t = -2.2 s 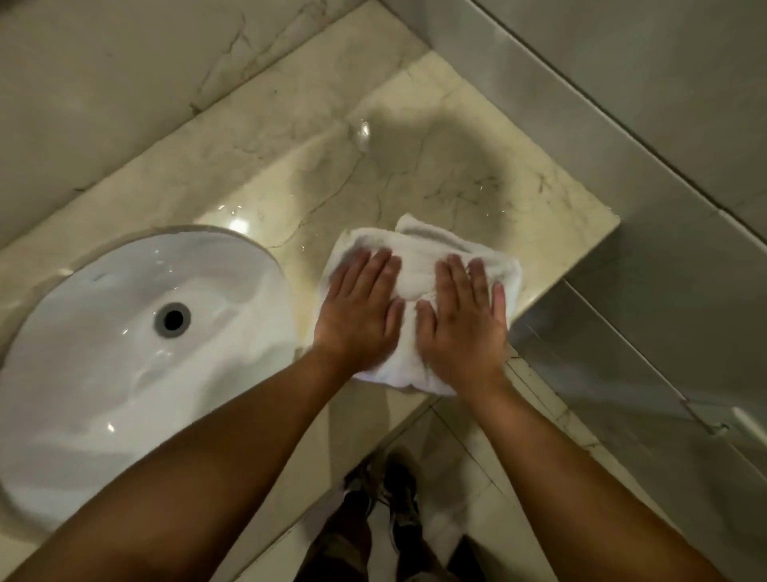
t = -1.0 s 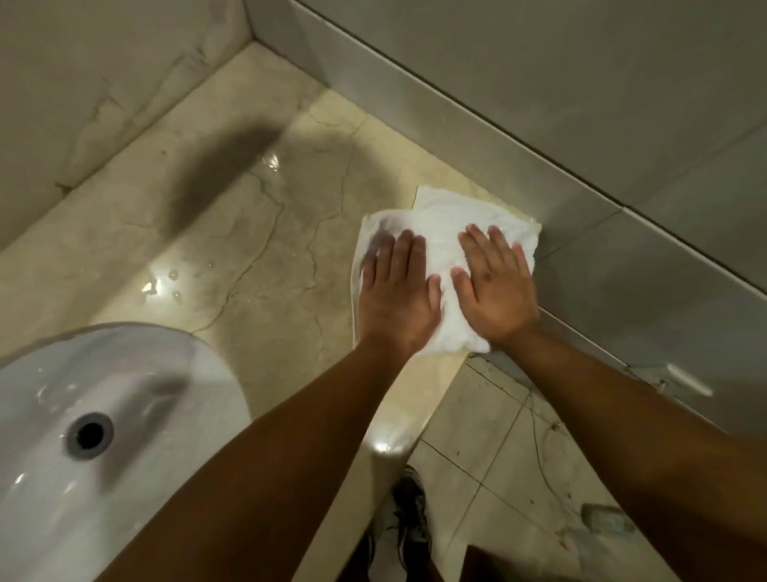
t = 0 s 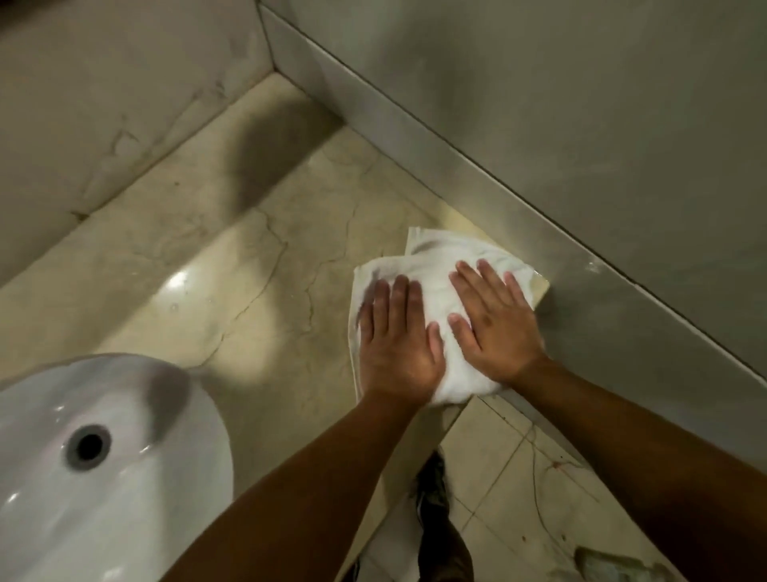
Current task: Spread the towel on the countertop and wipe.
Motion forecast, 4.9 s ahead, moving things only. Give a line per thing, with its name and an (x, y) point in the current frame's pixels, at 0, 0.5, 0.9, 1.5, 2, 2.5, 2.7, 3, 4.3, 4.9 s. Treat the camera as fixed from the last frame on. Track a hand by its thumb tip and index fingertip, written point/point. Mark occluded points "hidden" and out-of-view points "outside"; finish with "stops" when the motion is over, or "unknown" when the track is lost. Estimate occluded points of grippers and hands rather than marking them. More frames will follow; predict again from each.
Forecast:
white towel: (443, 317) (438, 288) (421, 279) (411, 277) (337, 214) (294, 179) (285, 158) (313, 199) (252, 285) (274, 306)
left hand: (431, 325)/(407, 288) (429, 294)/(397, 265) (413, 283)/(376, 261) (401, 283)/(362, 268) (324, 215)/(290, 204) (279, 177)/(241, 163) (269, 160)/(235, 145) (299, 197)/(262, 186) (238, 300)/(205, 291) (267, 324)/(230, 314)
right hand: (453, 313)/(456, 274) (447, 283)/(438, 245) (428, 267)/(409, 230) (414, 265)/(393, 228) (341, 195)/(329, 171) (297, 163)/(286, 142) (287, 144)/(278, 124) (314, 184)/(301, 159) (256, 278)/(241, 247) (280, 299)/(262, 267)

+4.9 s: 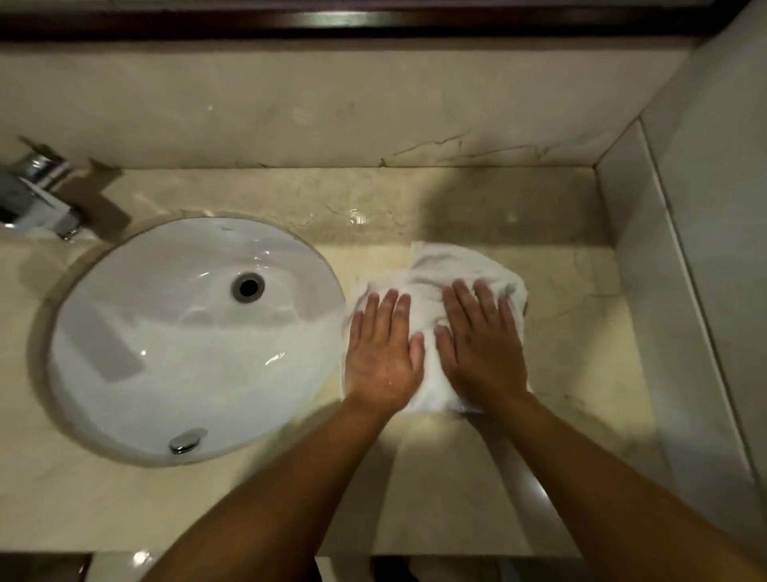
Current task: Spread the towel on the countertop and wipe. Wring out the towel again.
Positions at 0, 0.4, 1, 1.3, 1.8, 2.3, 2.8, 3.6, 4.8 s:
white towel: (431, 329) (441, 405) (434, 308) (445, 231) (306, 206) (156, 207) (190, 211) (72, 292) outside
left hand: (415, 336)/(398, 303) (426, 419)/(407, 376) (423, 294)/(406, 261) (436, 219)/(422, 192) (289, 194)/(287, 172) (127, 200)/(119, 173) (162, 241)/(136, 197) (62, 337)/(16, 267) outside
right hand: (442, 329)/(450, 294) (456, 418)/(459, 371) (444, 292)/(455, 260) (452, 222)/(467, 197) (303, 195)/(329, 182) (150, 210)/(165, 170) (200, 237)/(235, 233) (89, 318)/(86, 264) outside

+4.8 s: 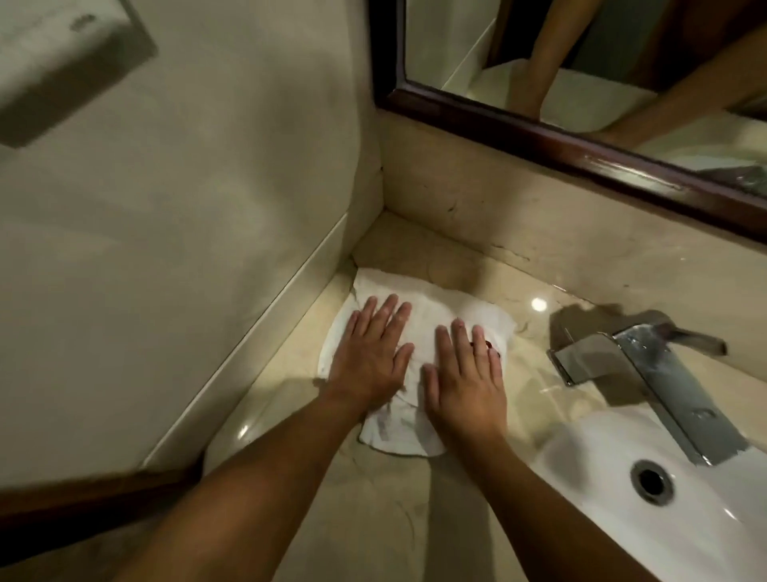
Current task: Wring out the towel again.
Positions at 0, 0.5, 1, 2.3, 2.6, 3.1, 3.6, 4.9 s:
white towel: (417, 358) (419, 272) (401, 283) (452, 334) (397, 410) (400, 371) (362, 384) (361, 541)
left hand: (409, 342)/(405, 301) (411, 258)/(410, 226) (392, 266)/(398, 236) (444, 327)/(448, 292) (385, 400)/(395, 361) (388, 364)/(393, 327) (351, 369)/(355, 328) (349, 516)/(358, 464)
right hand: (428, 363)/(443, 326) (424, 278)/(443, 253) (408, 279)/(427, 247) (458, 349)/(484, 318) (399, 430)/(430, 397) (398, 388)/(428, 356) (365, 390)/(391, 352) (369, 562)/(405, 521)

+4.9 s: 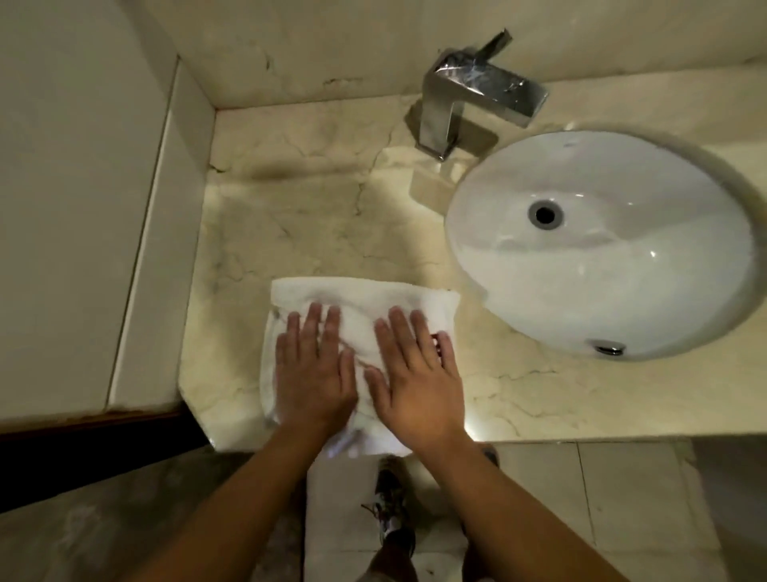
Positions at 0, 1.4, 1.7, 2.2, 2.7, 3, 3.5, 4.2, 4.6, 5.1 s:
white towel: (362, 360) (530, 370) (438, 376) (637, 403) outside outside outside outside outside outside
left hand: (341, 350)/(328, 314) (514, 369)/(501, 320) (426, 375)/(414, 331) (631, 411)/(610, 364) (756, 368)/(751, 323) outside outside outside outside outside
right hand: (375, 365)/(387, 324) (540, 374)/(554, 334) (458, 388)/(466, 347) (658, 418)/(670, 382) outside outside outside outside outside outside

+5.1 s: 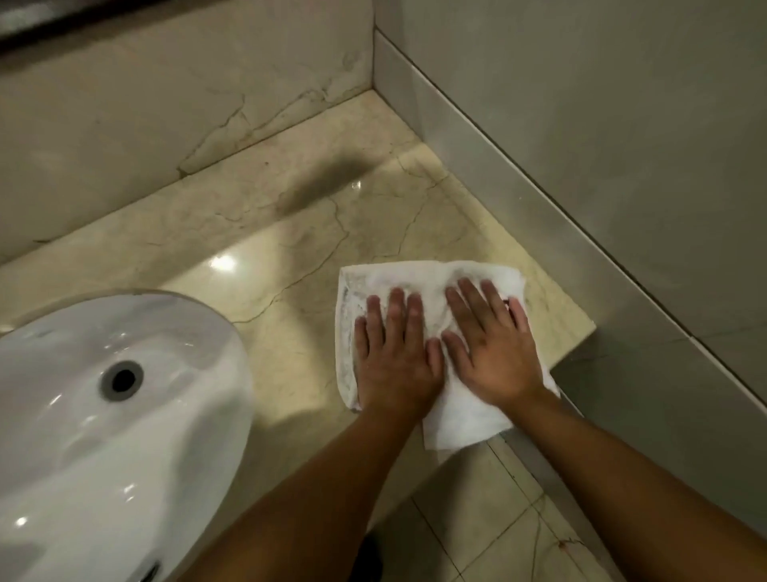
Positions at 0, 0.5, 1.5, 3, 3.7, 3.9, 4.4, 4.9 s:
white towel: (441, 346) (450, 320) (397, 204) (336, 330) (270, 386) (104, 419) hidden hidden
left hand: (432, 338)/(406, 295) (449, 316)/(424, 281) (391, 192)/(363, 167) (302, 371)/(289, 339) (33, 299)/(61, 300) outside unknown
right hand: (449, 332)/(455, 290) (460, 306)/(467, 272) (402, 191)/(397, 162) (362, 344)/(359, 318) (171, 282)/(168, 278) outside unknown

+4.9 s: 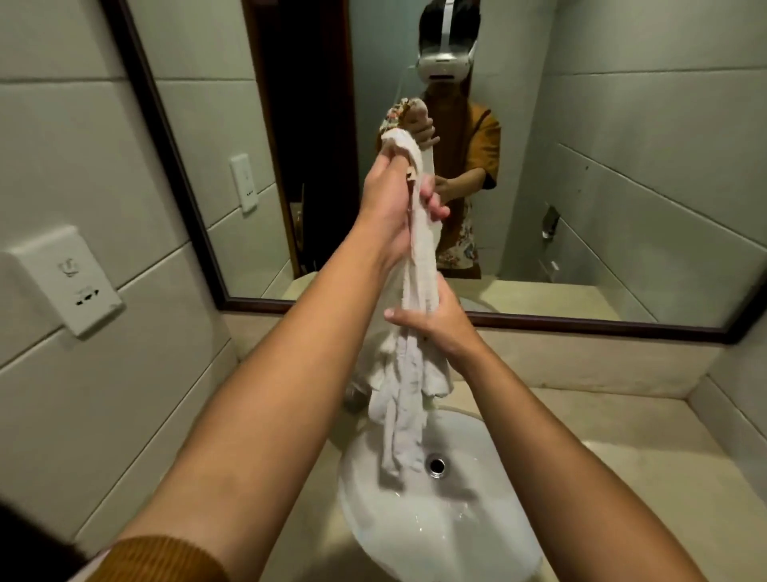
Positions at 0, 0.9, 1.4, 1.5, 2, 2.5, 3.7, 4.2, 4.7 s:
white towel: (410, 312) (417, 274) (465, 301) (458, 292) (441, 326) (453, 290) (433, 280) (427, 274) (443, 253)
left hand: (402, 160)/(415, 159) (342, 54)/(374, 59) (423, 220)/(409, 221) (439, 193)/(430, 187) (422, 267)/(417, 181) (444, 202)/(421, 202) (425, 239)/(416, 184) (457, 225)/(423, 162) (452, 192)/(422, 140)
right hand: (382, 312)/(403, 273) (395, 303)/(400, 291) (439, 248)/(431, 219) (432, 279)/(432, 244) (436, 276)/(426, 258) (424, 306)/(429, 258) (466, 199)/(456, 186) (433, 195)/(430, 152) (450, 285)/(420, 309)

